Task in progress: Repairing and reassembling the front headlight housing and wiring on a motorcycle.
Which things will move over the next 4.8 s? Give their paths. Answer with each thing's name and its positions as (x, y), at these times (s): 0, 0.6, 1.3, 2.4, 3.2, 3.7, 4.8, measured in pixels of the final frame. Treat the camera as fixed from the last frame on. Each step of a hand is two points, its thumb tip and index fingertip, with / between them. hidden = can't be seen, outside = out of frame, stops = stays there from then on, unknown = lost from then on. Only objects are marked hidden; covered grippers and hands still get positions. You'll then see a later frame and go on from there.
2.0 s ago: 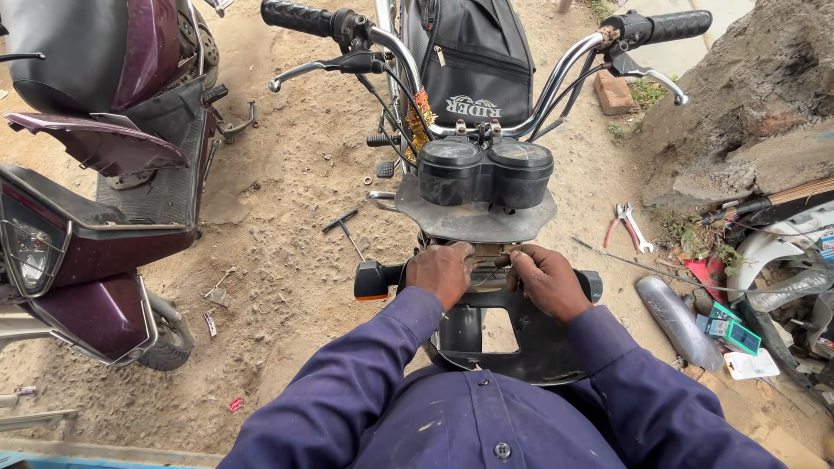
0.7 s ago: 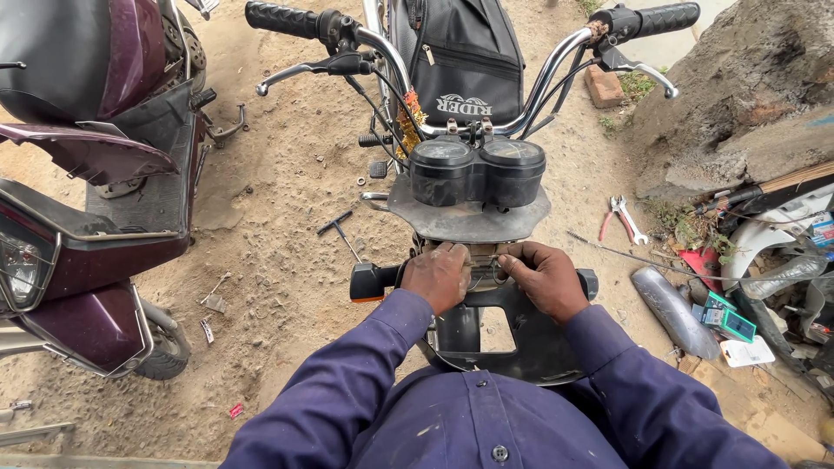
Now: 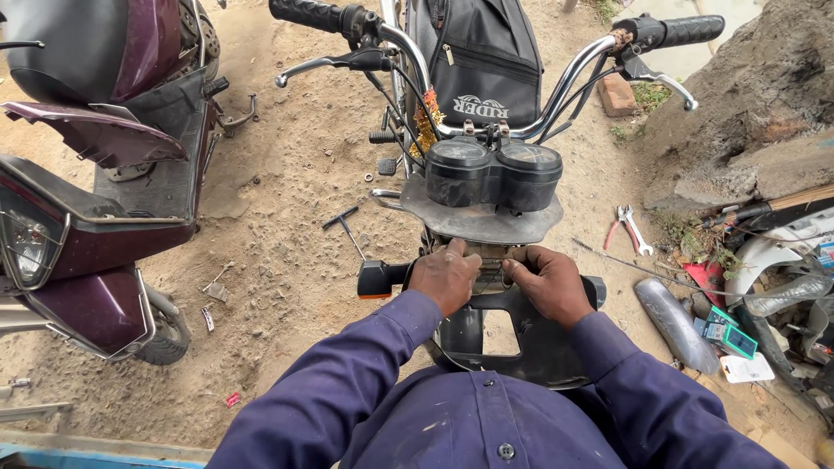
headlight unit with metal rim: (490, 276) (484, 283) (481, 285) (475, 289) (479, 278) (475, 283) (459, 291)
left hand: (475, 276)/(472, 268) (463, 274)/(474, 263) (466, 275)/(475, 263) (466, 278)/(474, 268) (444, 319)/(452, 312) (445, 307)/(443, 307) (442, 267)/(440, 265)
right hand: (507, 266)/(507, 262) (498, 275)/(500, 271) (495, 276)/(497, 271) (487, 279)/(490, 273) (509, 266)/(516, 267) (490, 281)/(478, 258) (469, 276)/(461, 267)

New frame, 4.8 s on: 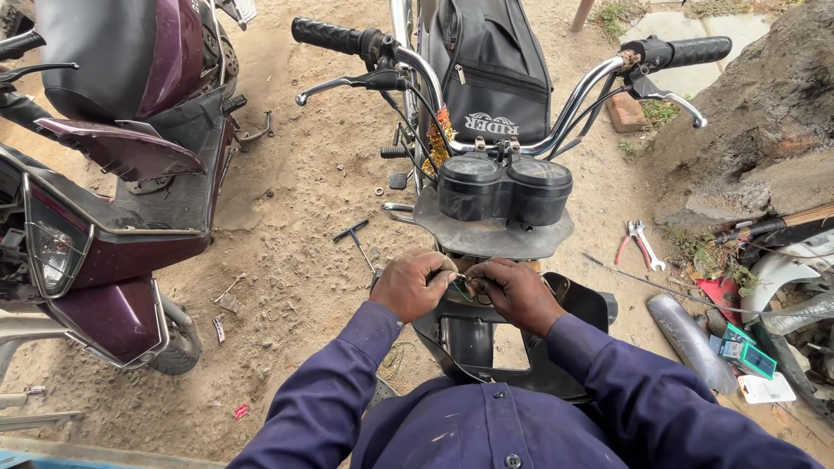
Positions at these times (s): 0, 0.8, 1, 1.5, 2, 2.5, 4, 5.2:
headlight unit with metal rim: (467, 297) (467, 297) (467, 297) (467, 297) (467, 297) hidden (474, 305) (493, 301)
bundle of headlight wires: (465, 279) (466, 279) (465, 279) (465, 278) (468, 279) (462, 286) (456, 285) (486, 280)
left hand: (452, 275)/(450, 272) (459, 279)/(452, 281) (458, 278)/(450, 281) (460, 280)/(452, 281) (460, 281)/(454, 275) (453, 286)/(447, 282) (442, 280)/(437, 280) (489, 318)/(474, 275)
right hand: (479, 284)/(470, 274) (476, 283)/(469, 274) (475, 281)/(468, 273) (477, 281)/(471, 273) (477, 283)/(471, 274) (471, 290)/(466, 279) (500, 300)/(513, 305) (508, 297)/(508, 275)

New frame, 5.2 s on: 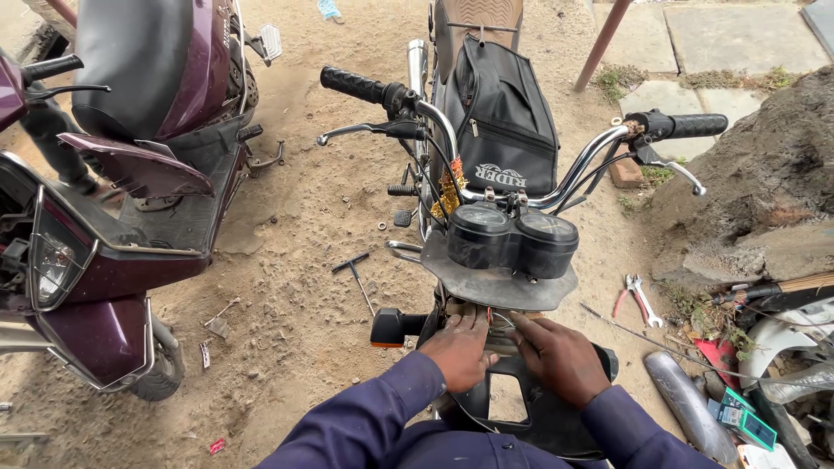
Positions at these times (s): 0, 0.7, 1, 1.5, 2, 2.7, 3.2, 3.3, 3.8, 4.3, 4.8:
headlight unit with metal rim: (499, 340) (485, 334) (483, 333) (494, 335) (503, 331) (503, 329) (503, 332) (503, 331) (499, 327) (496, 329) (492, 329)
bundle of headlight wires: (493, 318) (477, 309) (473, 309) (484, 311) hidden hidden hidden hidden hidden hidden hidden
black plastic headlight cowl: (524, 399) (524, 399) (524, 399) (524, 399) (524, 399) (524, 399) (524, 399) (524, 399) (524, 399) (524, 399) (534, 376)
left hand: (494, 356)/(479, 312) (481, 310)/(463, 306) (476, 308)/(471, 318) (482, 306)/(481, 315) (495, 330)/(496, 305) (494, 315)/(484, 303) (499, 322)/(488, 328) (501, 319)/(496, 324) (488, 307)/(488, 315) (479, 352)/(475, 300) (451, 419)/(452, 352)
right hand: (515, 336)/(515, 314) (503, 327)/(499, 308) (496, 336)/(498, 315) (514, 330)/(513, 318) (518, 327)/(513, 311) (504, 329)/(503, 307) (507, 327)/(503, 304) (506, 328)/(503, 303) (501, 313)/(508, 314) (506, 306)/(521, 317) (632, 378)/(615, 369)

